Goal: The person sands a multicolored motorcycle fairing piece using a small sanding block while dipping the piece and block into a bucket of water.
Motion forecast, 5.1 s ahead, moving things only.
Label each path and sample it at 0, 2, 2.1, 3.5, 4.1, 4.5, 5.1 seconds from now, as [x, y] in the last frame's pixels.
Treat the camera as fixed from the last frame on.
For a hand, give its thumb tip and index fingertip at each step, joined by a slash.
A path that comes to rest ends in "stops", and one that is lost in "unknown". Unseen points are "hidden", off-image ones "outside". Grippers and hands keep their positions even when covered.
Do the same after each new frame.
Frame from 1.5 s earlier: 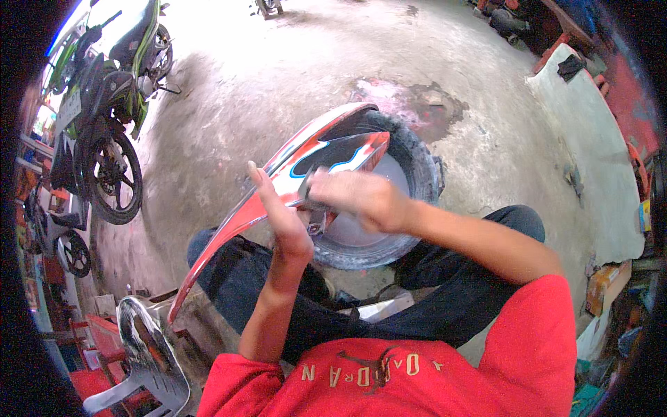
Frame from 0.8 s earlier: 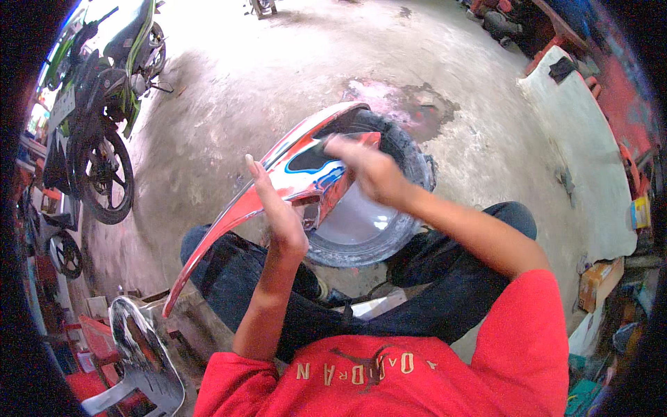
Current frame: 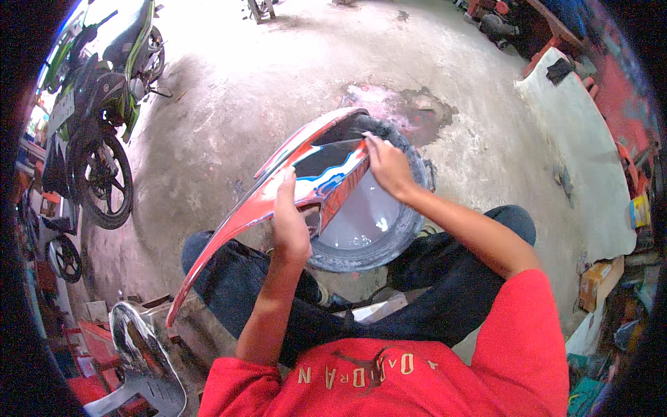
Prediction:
multicolored motorcycle fairing: [273, 188] [292, 214] [293, 212] [271, 199] [263, 189] stops
small dark sanding block: [366, 137] [337, 140] [342, 137] [367, 143] [361, 216] [360, 218] [389, 154]
left hand: [286, 171]/[297, 165] [351, 205]/[342, 186] [351, 204]/[342, 186] [332, 187]/[328, 177] [331, 179]/[329, 177] stops
right hand: [371, 148]/[366, 140] [345, 160]/[327, 146] [346, 155]/[330, 141] [370, 150]/[368, 146] [359, 221]/[361, 218] [361, 223]/[365, 220] [381, 162]/[392, 155]

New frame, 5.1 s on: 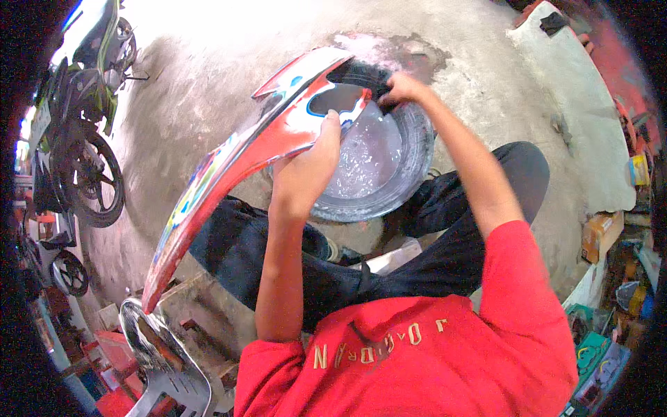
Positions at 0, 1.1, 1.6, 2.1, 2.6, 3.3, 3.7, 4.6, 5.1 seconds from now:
multicolored motorcycle fairing: [255, 141] [269, 157] [268, 154] [255, 140] [250, 141] [243, 145] [242, 145] [245, 143] [264, 142]
small dark sanding block: [384, 96] [296, 79] [299, 77] [292, 83] [289, 73] [297, 131] [315, 87] [300, 91] [310, 78]
left hand: [332, 117]/[330, 113] [339, 128]/[327, 115] [334, 133]/[323, 117] [302, 108]/[305, 97] [239, 131]/[221, 133] [229, 128]/[230, 126] [227, 122]/[252, 104] [245, 112]/[241, 107] [261, 116]/[255, 112]
right hand: [376, 104]/[386, 97] [331, 100]/[298, 80] [335, 95]/[301, 79] [320, 91]/[291, 77] [309, 101]/[282, 80] [320, 121]/[286, 95] [332, 112]/[301, 88] [332, 117]/[300, 94] [326, 102]/[298, 84]

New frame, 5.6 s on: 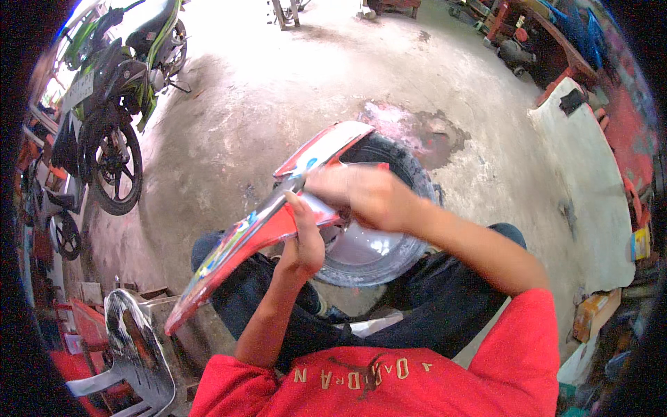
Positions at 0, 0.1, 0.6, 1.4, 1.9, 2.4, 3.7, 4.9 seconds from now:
small dark sanding block: [302, 185] [325, 160] [314, 180] [320, 164] [319, 164] [325, 162] [318, 187] [308, 194]
left hand: [290, 196]/[306, 184] [272, 194]/[270, 189] [263, 201]/[254, 189] [262, 208]/[265, 184] [269, 200]/[250, 196] [261, 196]/[244, 192] [269, 198]/[271, 180] [270, 208]/[294, 178]
right hand: [339, 197]/[317, 171] [337, 189]/[317, 165] [343, 194]/[323, 168] [342, 191]/[322, 166] [345, 190]/[324, 166] [345, 183]/[326, 158] [347, 196]/[326, 169] [345, 200]/[317, 184]

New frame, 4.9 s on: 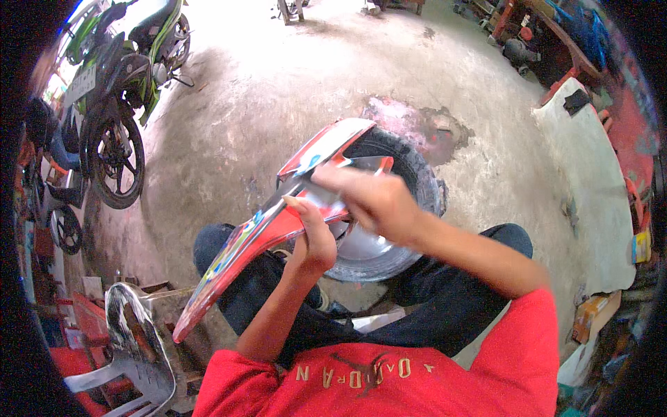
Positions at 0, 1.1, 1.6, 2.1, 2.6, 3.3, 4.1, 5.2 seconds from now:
small dark sanding block: [316, 187] [320, 192] [331, 165] [338, 152] [336, 165] [325, 185] [326, 171] [330, 165]
left hand: [276, 200]/[300, 171] [272, 192]/[264, 179] [269, 195]/[265, 192] [278, 194]/[270, 177] [267, 198]/[273, 180] [270, 195]/[258, 191] [275, 193]/[261, 186] [283, 198]/[295, 177]
right hand: [352, 193]/[325, 176] [354, 197]/[329, 176] [353, 187]/[328, 164] [359, 183]/[333, 159] [365, 184]/[341, 161] [356, 195]/[329, 173] [357, 191]/[331, 166] [361, 185]/[331, 164]

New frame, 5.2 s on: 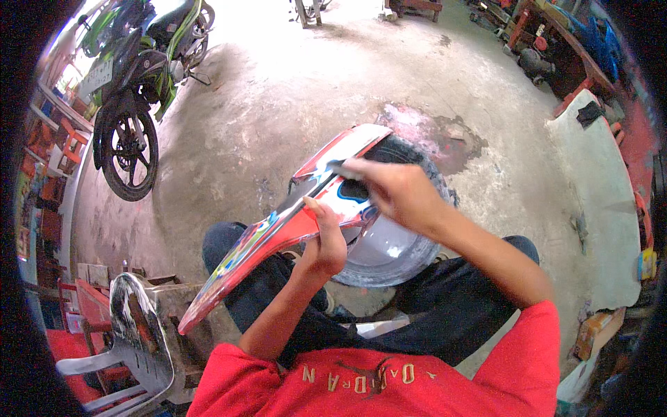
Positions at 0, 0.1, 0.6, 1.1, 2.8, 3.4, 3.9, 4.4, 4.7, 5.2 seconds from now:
small dark sanding block: [342, 170] [338, 200] [334, 196] [337, 185] [338, 197] [343, 200] [330, 196] [343, 179] [335, 197] [354, 163]
left hand: [294, 200]/[307, 180] [296, 201]/[311, 177] [290, 212]/[280, 194] [284, 200]/[281, 187] [319, 202]/[338, 187] [302, 203]/[328, 184] [283, 198]/[293, 180] [282, 199]/[285, 184] [300, 204]/[329, 178] [324, 196]/[342, 186]

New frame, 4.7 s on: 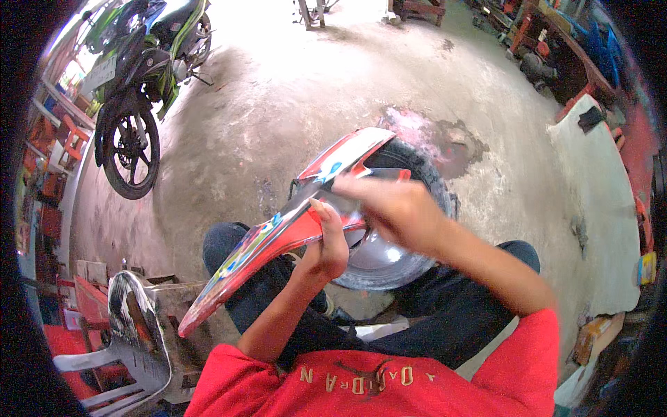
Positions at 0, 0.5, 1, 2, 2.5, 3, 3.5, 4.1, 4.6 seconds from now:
multicolored motorcycle fairing: [295, 214] [298, 215] [291, 215] [296, 208] [298, 212] [293, 211] [291, 209] [291, 199] [289, 199]
small dark sanding block: [336, 199] [355, 165] [353, 174] [348, 201] [345, 178] [356, 163] [355, 167] [422, 181] [360, 250]
left hand: [300, 206]/[329, 180] [324, 199]/[342, 188] [295, 197]/[338, 179] [321, 192]/[341, 180] [329, 197]/[340, 180] [290, 196]/[308, 178] [289, 193]/[318, 178] [353, 183]/[353, 176] [356, 188]/[356, 188]
right hand: [372, 207]/[342, 183] [380, 194]/[348, 168] [379, 196]/[354, 169] [380, 204]/[351, 179] [375, 197]/[349, 173] [380, 193]/[355, 167] [375, 199]/[355, 168] [427, 189]/[426, 184] [366, 256]/[367, 252]

